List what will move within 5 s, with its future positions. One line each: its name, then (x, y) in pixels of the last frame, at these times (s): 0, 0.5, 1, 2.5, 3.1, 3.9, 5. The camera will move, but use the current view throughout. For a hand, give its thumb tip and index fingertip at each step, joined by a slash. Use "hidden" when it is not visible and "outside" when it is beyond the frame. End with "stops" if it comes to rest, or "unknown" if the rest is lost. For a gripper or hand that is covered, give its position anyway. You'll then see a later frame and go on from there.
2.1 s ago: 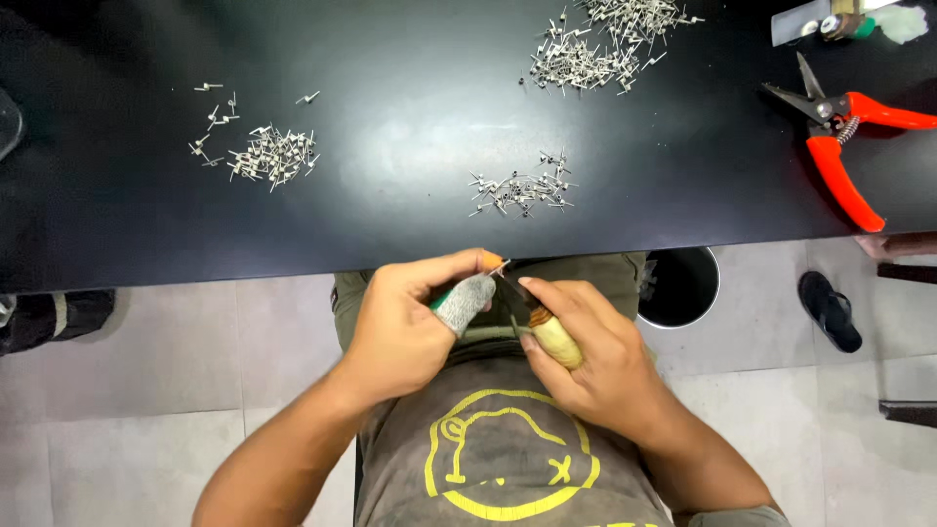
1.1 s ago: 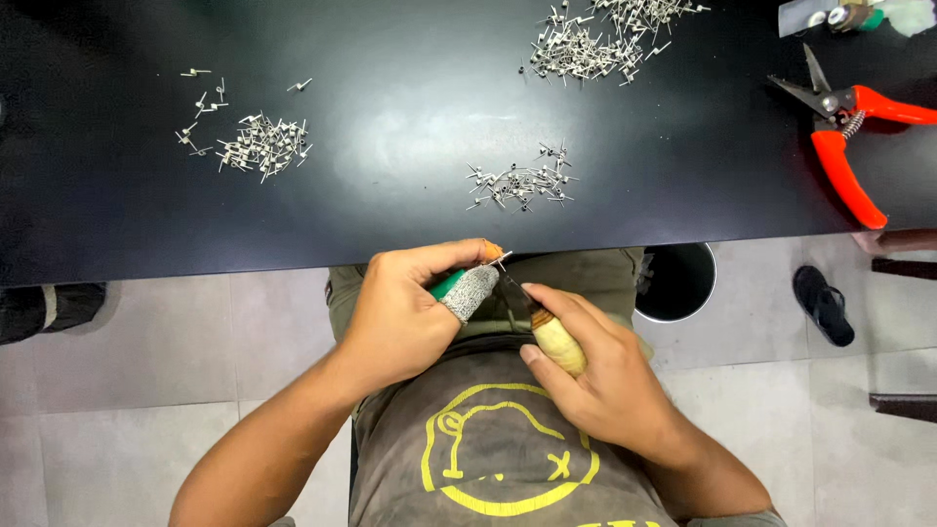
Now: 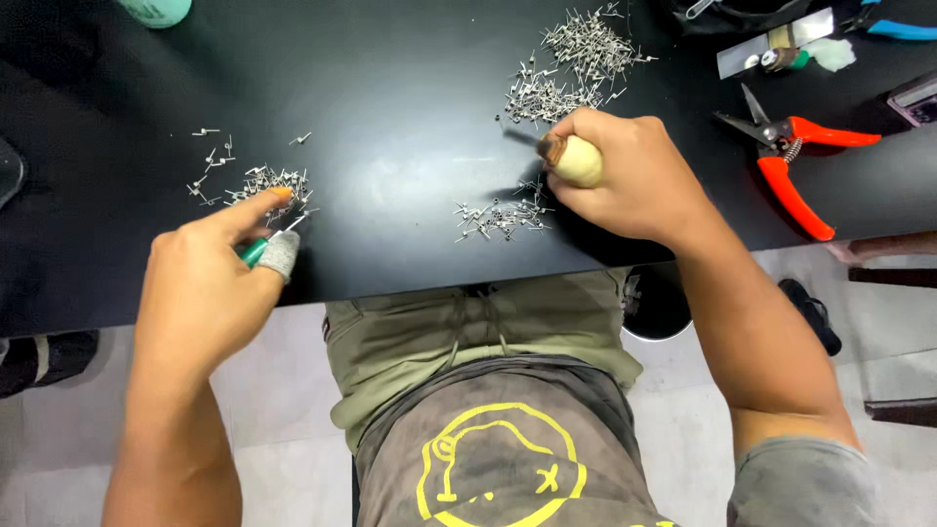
small file with cream wrapped handle: (556, 151) (516, 177) (538, 216) (546, 335) (533, 330) stops
green-handled pin tool: (259, 250) (333, 263) (367, 288) (452, 315) (448, 313) (436, 320) (441, 301)
left hand: (279, 244)/(289, 198) (366, 249)/(375, 216) (402, 280)/(408, 246) (489, 308)/(495, 280) (488, 303)/(497, 279) (480, 306)/(495, 288) (471, 296)/(487, 275)
right hand: (557, 180)/(554, 153) (513, 194)/(509, 173) (542, 218)/(540, 212) (517, 364)/(530, 304) (518, 355)/(518, 297) (511, 345)/(508, 297) (515, 357)/(511, 301)

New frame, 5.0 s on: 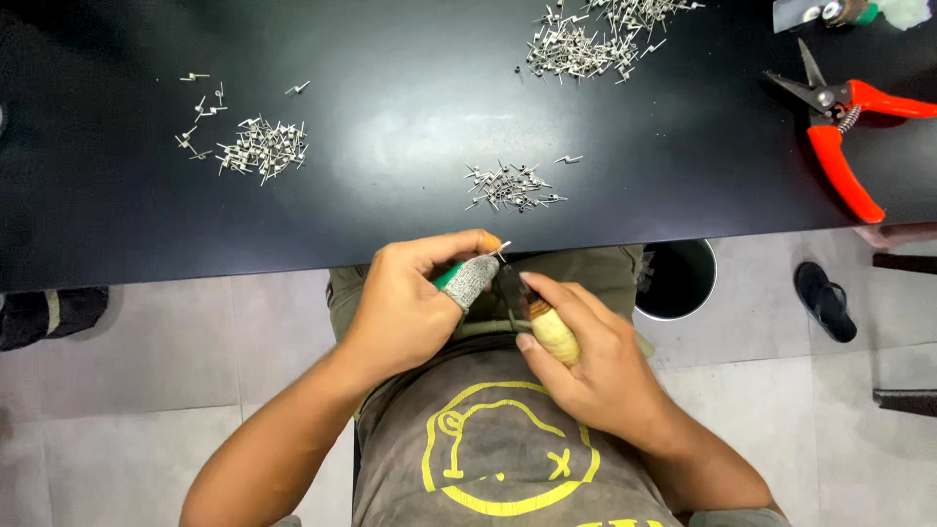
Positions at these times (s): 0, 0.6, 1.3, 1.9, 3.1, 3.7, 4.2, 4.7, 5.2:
small file with cream wrapped handle: (542, 310) (537, 316) (568, 154) (648, 239) (547, 312) stops
green-handled pin tool: (449, 275) (454, 281) (227, 207) (508, 311) (455, 289) hidden hidden (449, 292) (452, 289)
small metal spring: hidden hidden hidden (562, 287) (505, 254) (507, 249) (504, 257) stops
left hand: (482, 270)/(499, 248) (458, 290)/(504, 273) (232, 213)/(251, 143) (525, 307)/(547, 288) (497, 279)/(504, 250) (450, 283)/(493, 250) (458, 268)/(487, 252) (499, 281)/(510, 266) (463, 297)/(507, 275)
right hand: (526, 337)/(524, 277) (525, 348)/(522, 284) (577, 168)/(568, 154) (582, 290)/(608, 235) (528, 335)/(531, 278) stops

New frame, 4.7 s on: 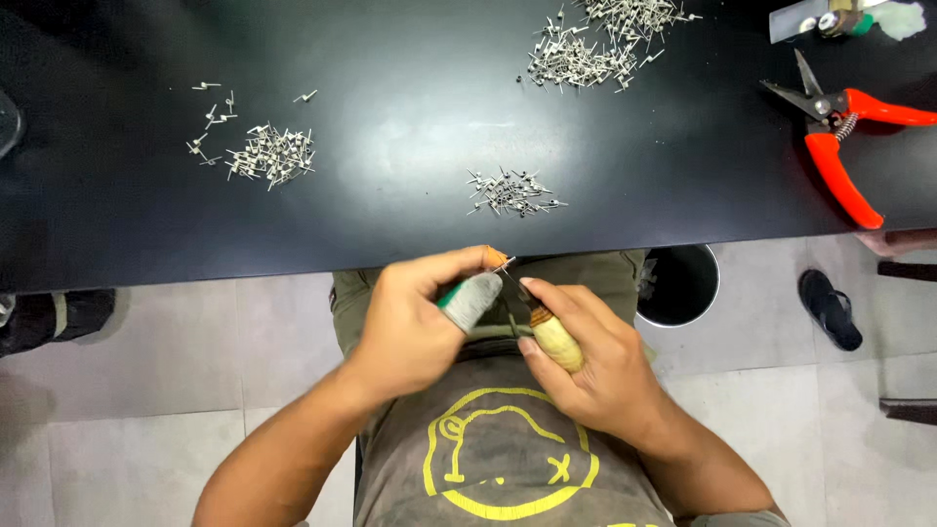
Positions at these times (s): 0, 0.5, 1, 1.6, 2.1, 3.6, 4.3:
small file with cream wrapped handle: (542, 318) (543, 316) (541, 318) (544, 318) (548, 318) (571, 382) (588, 191)
green-handled pin tool: (449, 296) (452, 292) (447, 294) (453, 299) hidden hidden (238, 203)
small metal spring: (507, 265) (503, 267) (503, 267) (500, 267) (503, 270) (487, 423) hidden
left hand: (498, 284)/(509, 270) (463, 300)/(507, 279) (487, 287)/(508, 277) (487, 292)/(495, 267) (460, 295)/(494, 279) (472, 439)/(470, 437) (271, 165)/(241, 141)
right hand: (528, 339)/(529, 283) (528, 341)/(526, 284) (528, 344)/(529, 287) (530, 346)/(527, 287) (534, 346)/(528, 287) (580, 396)/(540, 381) (577, 205)/(577, 185)

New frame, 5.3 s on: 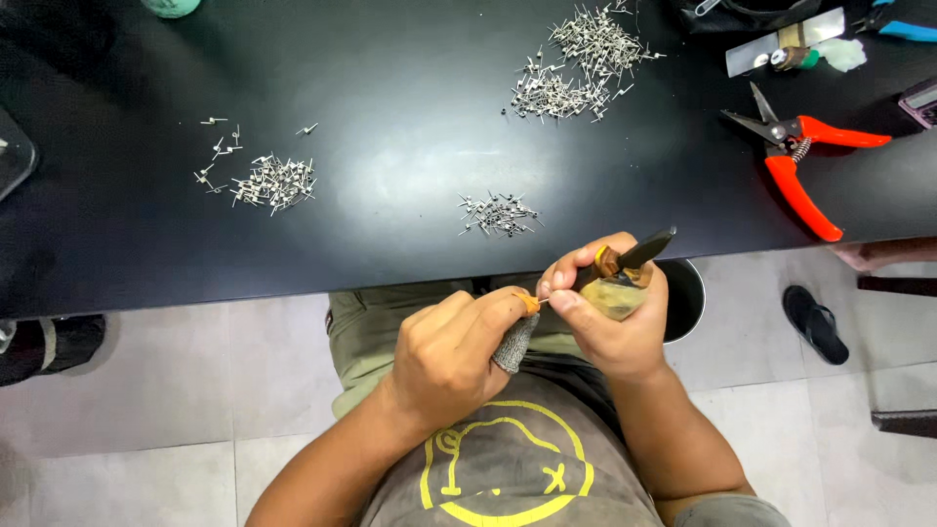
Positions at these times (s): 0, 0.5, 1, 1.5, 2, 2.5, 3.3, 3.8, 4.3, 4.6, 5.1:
small file with cream wrapped handle: (624, 269) (587, 287) (531, 330) (530, 324) (529, 329) (530, 332) (528, 327) (537, 325) (533, 330) (530, 336) (558, 333)
green-handled pin tool: hidden hidden (445, 313) (444, 313) (444, 313) (443, 313) (444, 306) (445, 312) (459, 333) (467, 344) hidden
small metal spring: (542, 300) (514, 287) (489, 276) (495, 272) (489, 279) (492, 283) (491, 283) (487, 275) (488, 284) (487, 310) (485, 360)
left hand: (501, 311)/(536, 303) (496, 310)/(520, 293) (474, 307)/(486, 271) (451, 302)/(485, 271) (460, 295)/(481, 276) (482, 295)/(492, 289) (466, 305)/(496, 294) (475, 301)/(478, 274) (463, 312)/(480, 291) (477, 304)/(482, 296) (479, 352)/(482, 331)
right hand: (550, 292)/(579, 264) (531, 300)/(553, 263) (517, 352)/(515, 296) (518, 346)/(518, 291) (515, 348)/(511, 296) (518, 351)/(515, 299) (517, 356)/(512, 299) (526, 353)/(519, 296) (522, 357)/(512, 299) (522, 359)/(513, 308) (552, 347)/(532, 313)

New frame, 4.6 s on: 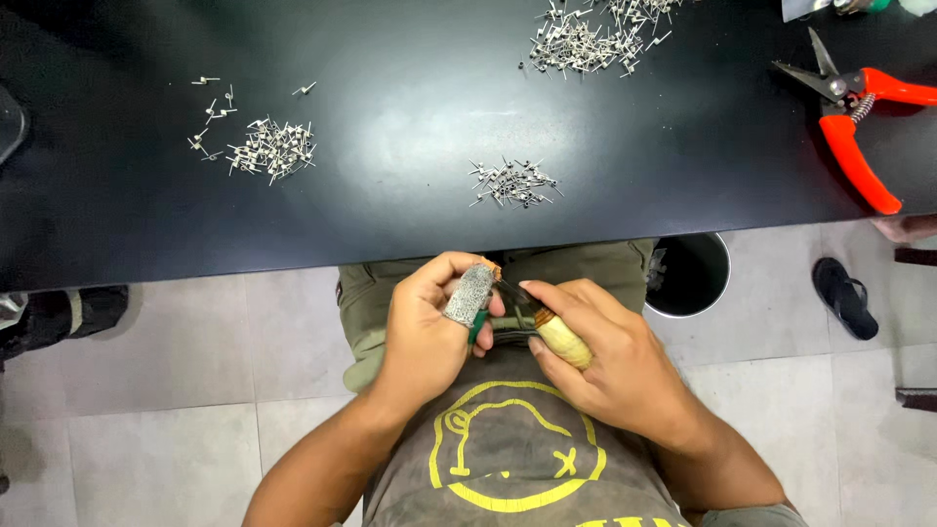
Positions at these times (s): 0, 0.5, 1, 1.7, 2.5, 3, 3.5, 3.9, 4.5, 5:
small file with cream wrapped handle: (545, 318) (576, 316) (579, 370) (559, 174) (653, 227) (579, 270) (548, 304) stops
green-handled pin tool: (477, 325) hidden hidden (249, 187) hidden hidden (461, 288) stops
small metal spring: (499, 291) (495, 346) (491, 413) hidden hidden hidden hidden hidden hidden hidden
small metal spring: hidden hidden hidden hidden (557, 256) (531, 255) (508, 253) (511, 247) (505, 259) (504, 256)
left hand: (488, 282)/(494, 274) (489, 337)/(493, 313) (481, 430)/(480, 431) (260, 175)/(241, 115) (508, 285)/(539, 268) (509, 264)/(518, 249) (498, 280)/(511, 244) (493, 261)/(506, 244) (483, 275)/(499, 256) (490, 282)/(503, 252)
right hand: (536, 341)/(528, 287) (569, 330)/(547, 295) (579, 377)/(543, 369) (565, 192)/(557, 170) (560, 261)/(588, 222) (550, 303)/(568, 225) (535, 328)/(533, 268) (535, 329)/(533, 270) (531, 334)/(529, 280) (533, 335)/(529, 277)

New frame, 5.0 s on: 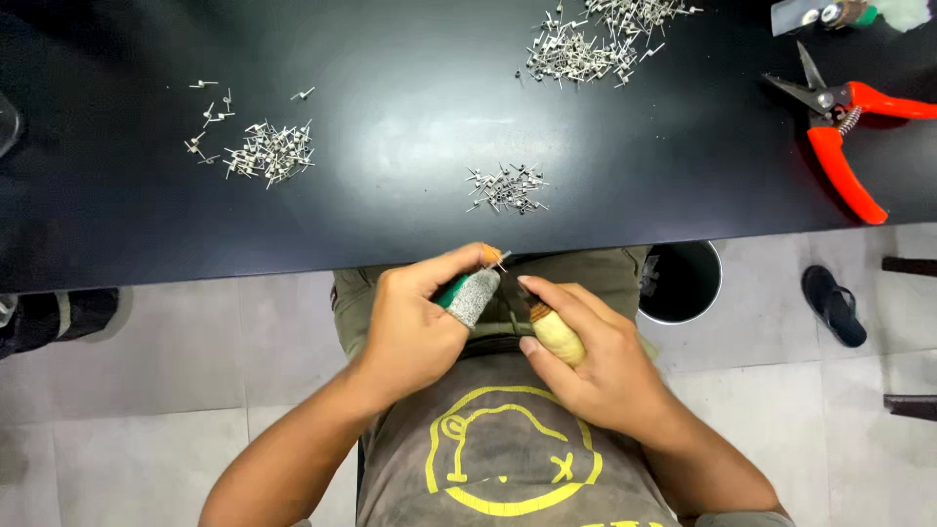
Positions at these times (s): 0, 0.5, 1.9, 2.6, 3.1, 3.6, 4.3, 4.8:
green-handled pin tool: (451, 291) (454, 292) hidden (457, 316) (454, 298) (458, 296) (463, 300) hidden
left hand: (487, 286)/(500, 256) (478, 279)/(488, 255) (490, 282)/(488, 261) (487, 283)/(494, 291) (501, 296)/(510, 273) (485, 295)/(509, 264) (504, 289)/(513, 267) (463, 299)/(494, 278)

